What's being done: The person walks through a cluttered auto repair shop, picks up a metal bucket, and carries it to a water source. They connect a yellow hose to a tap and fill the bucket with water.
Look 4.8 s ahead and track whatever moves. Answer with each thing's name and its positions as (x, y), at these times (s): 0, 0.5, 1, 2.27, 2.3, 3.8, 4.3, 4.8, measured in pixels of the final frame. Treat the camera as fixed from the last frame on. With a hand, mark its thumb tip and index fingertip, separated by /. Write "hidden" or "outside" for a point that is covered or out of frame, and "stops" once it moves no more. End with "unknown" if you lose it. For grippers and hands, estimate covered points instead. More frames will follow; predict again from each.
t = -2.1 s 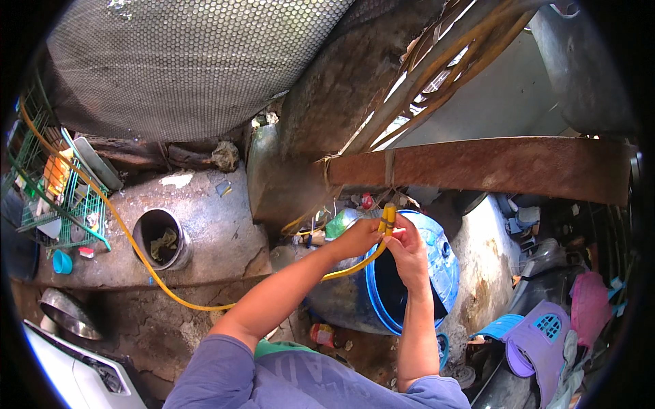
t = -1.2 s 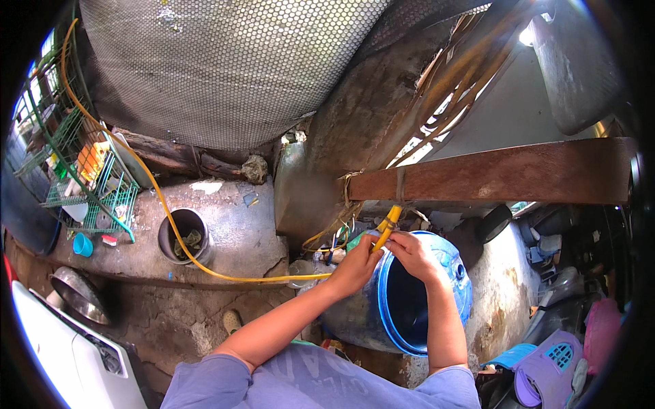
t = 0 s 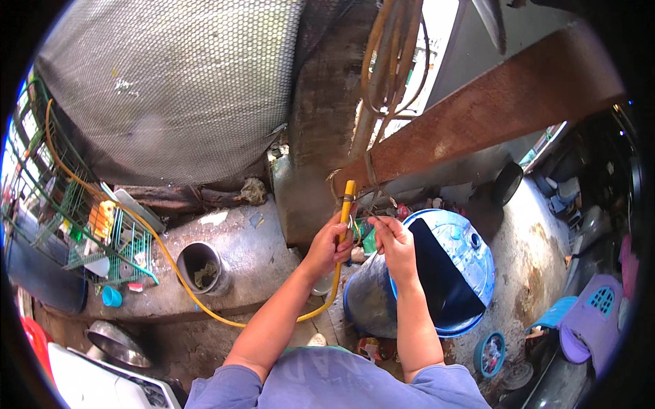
yellow hose: (192, 298) (188, 288) (187, 285) (184, 295) (185, 294) (180, 267) (175, 275) (181, 282)
thin tie wire: (355, 210) (357, 211) (355, 221) (356, 225) (356, 226) (349, 234) (359, 235) (390, 207)
left hand: (345, 224)/(356, 210) (343, 223)/(357, 213) (331, 215)/(345, 204) (343, 220)/(350, 216) (342, 220)/(350, 216) (353, 226)/(353, 230) (358, 222)/(368, 224) (388, 205)/(393, 202)
right hand: (377, 223)/(371, 222) (372, 189)/(363, 181) (375, 219)/(378, 204) (360, 236)/(358, 231) (362, 240)/(359, 235) (344, 255)/(350, 245) (357, 260)/(349, 257) (419, 218)/(413, 215)

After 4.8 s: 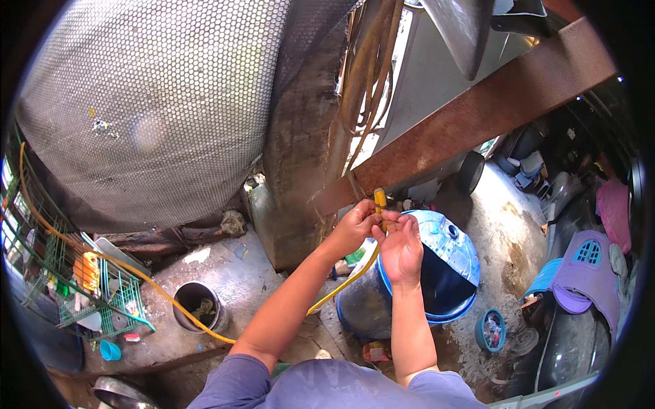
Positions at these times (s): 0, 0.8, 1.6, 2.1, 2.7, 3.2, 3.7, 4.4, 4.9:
yellow hose: (200, 324) (172, 325) (133, 327) (117, 318) (103, 310) (147, 325) (142, 328) (136, 327) (140, 333)
thin tie wire: (383, 217) (351, 237) hidden hidden hidden hidden hidden hidden hidden
left hand: (377, 215)/(380, 212) (327, 269)/(333, 268) (228, 328)/(225, 320) (215, 313)/(215, 314) (205, 313)/(206, 315) (199, 309)/(202, 311) (197, 303)/(199, 308) stops
right hand: (409, 221)/(404, 220) (384, 244)/(401, 223) (222, 327)/(215, 320) (208, 333)/(199, 322) (201, 351)/(189, 338) (206, 353)/(197, 343) stops

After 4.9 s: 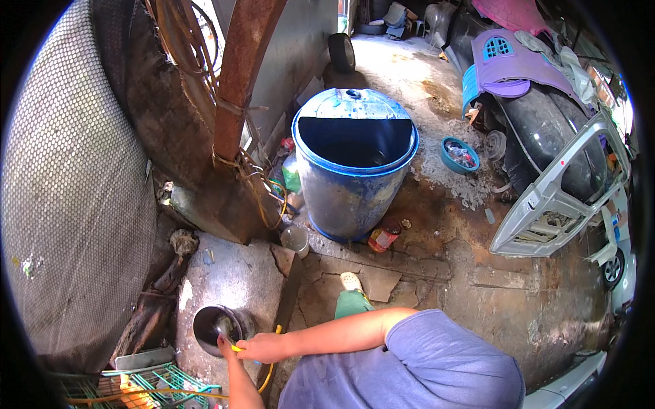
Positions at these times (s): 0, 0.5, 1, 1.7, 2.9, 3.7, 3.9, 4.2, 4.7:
yellow hose: (196, 394) (192, 397) (159, 396) stops
left hand: (220, 334)/(220, 331) (222, 340)/(227, 337) (280, 379)/(268, 379) (304, 382)/(307, 385) stops
right hand: (254, 358)/(243, 356) (253, 358)/(241, 355) (249, 346)/(231, 340) stops

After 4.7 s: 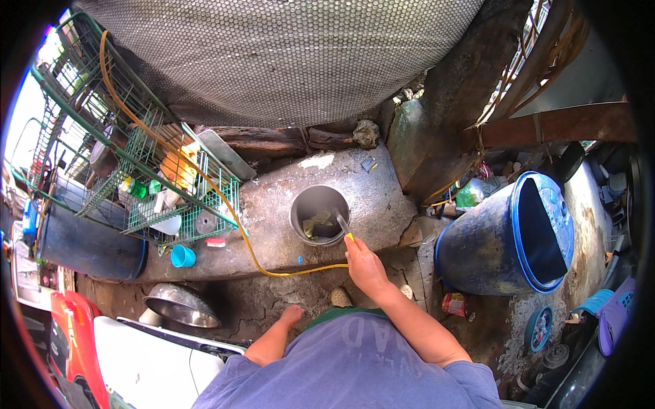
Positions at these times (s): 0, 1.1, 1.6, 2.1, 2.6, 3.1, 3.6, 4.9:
left hand: (304, 310)/(302, 313) (305, 311)/(302, 313) (305, 311)/(302, 313) (349, 266)/(332, 243) (335, 242)/(320, 223) (334, 245)/(322, 229) (324, 238)/(314, 228) (328, 246)/(320, 236)
right hand: (349, 254)/(350, 238) (349, 255)/(349, 240) (347, 256)/(348, 241) (340, 252)/(343, 240) (357, 263)/(360, 251) (448, 309)/(454, 303) (509, 253)/(512, 245) (367, 199)/(367, 192)

